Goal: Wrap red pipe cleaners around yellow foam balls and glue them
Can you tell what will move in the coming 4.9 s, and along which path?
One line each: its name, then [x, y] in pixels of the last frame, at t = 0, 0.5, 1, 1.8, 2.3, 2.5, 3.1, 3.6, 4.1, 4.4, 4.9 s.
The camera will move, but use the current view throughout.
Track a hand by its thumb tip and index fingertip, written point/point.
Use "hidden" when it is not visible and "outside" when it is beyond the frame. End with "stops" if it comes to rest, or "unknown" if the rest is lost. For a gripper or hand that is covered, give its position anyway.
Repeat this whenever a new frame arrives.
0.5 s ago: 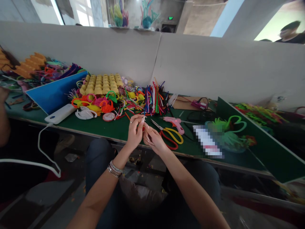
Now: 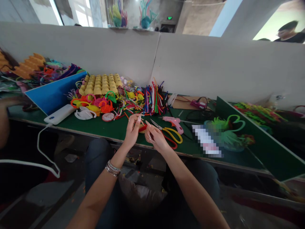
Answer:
yellow foam ball with red pipe cleaner: [142, 128] [142, 128] [142, 128] [143, 122] [147, 126] [147, 127] [147, 129] [143, 130] [141, 131] [142, 131] [144, 131]
thin white stick: [148, 124] [160, 118] [163, 118] [166, 118] [157, 125] [156, 125] [155, 127] [153, 132] [152, 130] [153, 133] [155, 131]
left hand: [140, 120]/[142, 123] [131, 114]/[134, 119] [148, 133]/[141, 119] [145, 125]/[143, 119] [149, 134]/[149, 120] [150, 136]/[151, 121] [148, 135]/[150, 124] [136, 127]/[149, 125] [131, 121]/[145, 124] [135, 122]/[147, 125] [137, 126]/[145, 126]
right hand: [148, 123]/[150, 135] [160, 118]/[162, 130] [162, 117]/[164, 129] [169, 116]/[166, 124] [157, 127]/[157, 123] [155, 128]/[157, 128] [155, 129]/[157, 132] [152, 133]/[155, 138] [153, 131]/[153, 137] [152, 134]/[155, 139] [154, 132]/[154, 136]

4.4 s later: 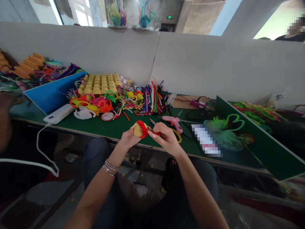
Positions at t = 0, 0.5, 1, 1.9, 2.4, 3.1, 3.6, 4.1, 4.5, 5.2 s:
yellow foam ball with red pipe cleaner: [141, 130] [142, 131] [142, 130] [145, 130] [149, 125] [149, 123] [149, 123] [148, 125] [148, 126] [146, 128]
left hand: [133, 121]/[145, 124] [135, 125]/[144, 125] [136, 122]/[145, 126] [140, 129]/[145, 124] [145, 123]/[148, 122] [146, 124]/[149, 121] [145, 123]/[148, 119] [152, 135]/[150, 121] [152, 133]/[147, 123] [150, 132]/[145, 125]
right hand: [150, 133]/[154, 138] [153, 131]/[153, 135] [152, 132]/[152, 138] [153, 128]/[154, 134] [153, 127]/[154, 131] [149, 129]/[152, 131] [151, 129]/[152, 128] [153, 128]/[153, 131] [154, 129]/[153, 132] [151, 129]/[148, 124]

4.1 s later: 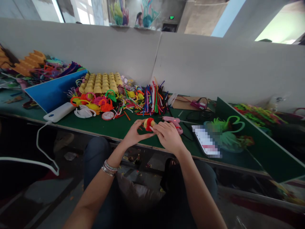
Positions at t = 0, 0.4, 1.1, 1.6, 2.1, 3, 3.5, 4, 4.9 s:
left hand: [153, 135]/[151, 121] [152, 133]/[147, 123] [151, 133]/[146, 125] [150, 133]/[145, 125] [150, 134]/[146, 126] [151, 133]/[146, 127] [151, 132]/[146, 127] [150, 131]/[145, 124] [149, 130]/[143, 123]
right hand: [154, 128]/[153, 131] [154, 129]/[153, 132] [152, 129]/[149, 124] [153, 129]/[150, 124] [154, 130]/[151, 125] [154, 129]/[150, 126] [153, 129]/[149, 126] [153, 129]/[149, 120] [152, 129]/[149, 124]

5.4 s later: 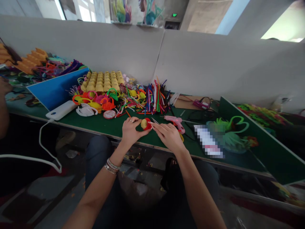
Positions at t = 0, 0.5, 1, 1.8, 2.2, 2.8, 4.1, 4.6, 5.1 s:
thin white stick: [151, 123] [151, 124] [150, 123] [154, 126] [154, 124] [153, 126] [153, 125] [153, 126] [157, 124]
left hand: [150, 128]/[143, 122] [150, 129]/[143, 123] [149, 127]/[145, 117] [150, 127]/[150, 117] [149, 127]/[149, 117] [149, 128]/[150, 118] [150, 127]/[148, 115] [149, 127]/[147, 116] [147, 122]/[146, 113]
right hand: [155, 129]/[150, 124] [155, 129]/[150, 125] [153, 130]/[149, 123] [155, 128]/[151, 121] [154, 127]/[154, 123] [153, 127]/[152, 130] [153, 127]/[153, 131] [153, 127]/[157, 135] [157, 126]/[158, 135]

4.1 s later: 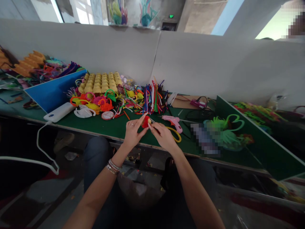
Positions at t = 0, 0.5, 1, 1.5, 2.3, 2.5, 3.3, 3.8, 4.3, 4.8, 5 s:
pink hot glue gun: [173, 121] [173, 121] [173, 121] [173, 121] [173, 119] [174, 115] [165, 113] stops
left hand: [147, 127]/[145, 116] [147, 127]/[144, 116] [144, 122]/[143, 113] [142, 120]/[142, 115] [139, 117]/[140, 115] [138, 117]/[139, 114] [141, 118]/[141, 116] stops
right hand: [150, 127]/[150, 131] [150, 127]/[154, 135] [154, 126]/[156, 134] [172, 117]/[162, 124] [171, 123]/[177, 122] [172, 121]/[179, 119] [162, 120]/[170, 114] [163, 120]/[170, 114] [164, 120]/[170, 113] stops

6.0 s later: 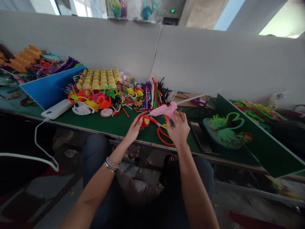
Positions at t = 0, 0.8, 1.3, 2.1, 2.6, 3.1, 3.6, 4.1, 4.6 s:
yellow foam ball with red pipe cleaner: [146, 121] [145, 120] [145, 119] [144, 119] [143, 118] [143, 118] [143, 119] [141, 117] [141, 117]
left hand: [143, 117]/[144, 113] [142, 117]/[143, 113] [142, 116]/[143, 112] [140, 116]/[142, 112] [139, 115]/[139, 113] [139, 115]/[140, 113] [140, 116]/[141, 113] [136, 113]/[138, 112] [136, 113]/[138, 112]

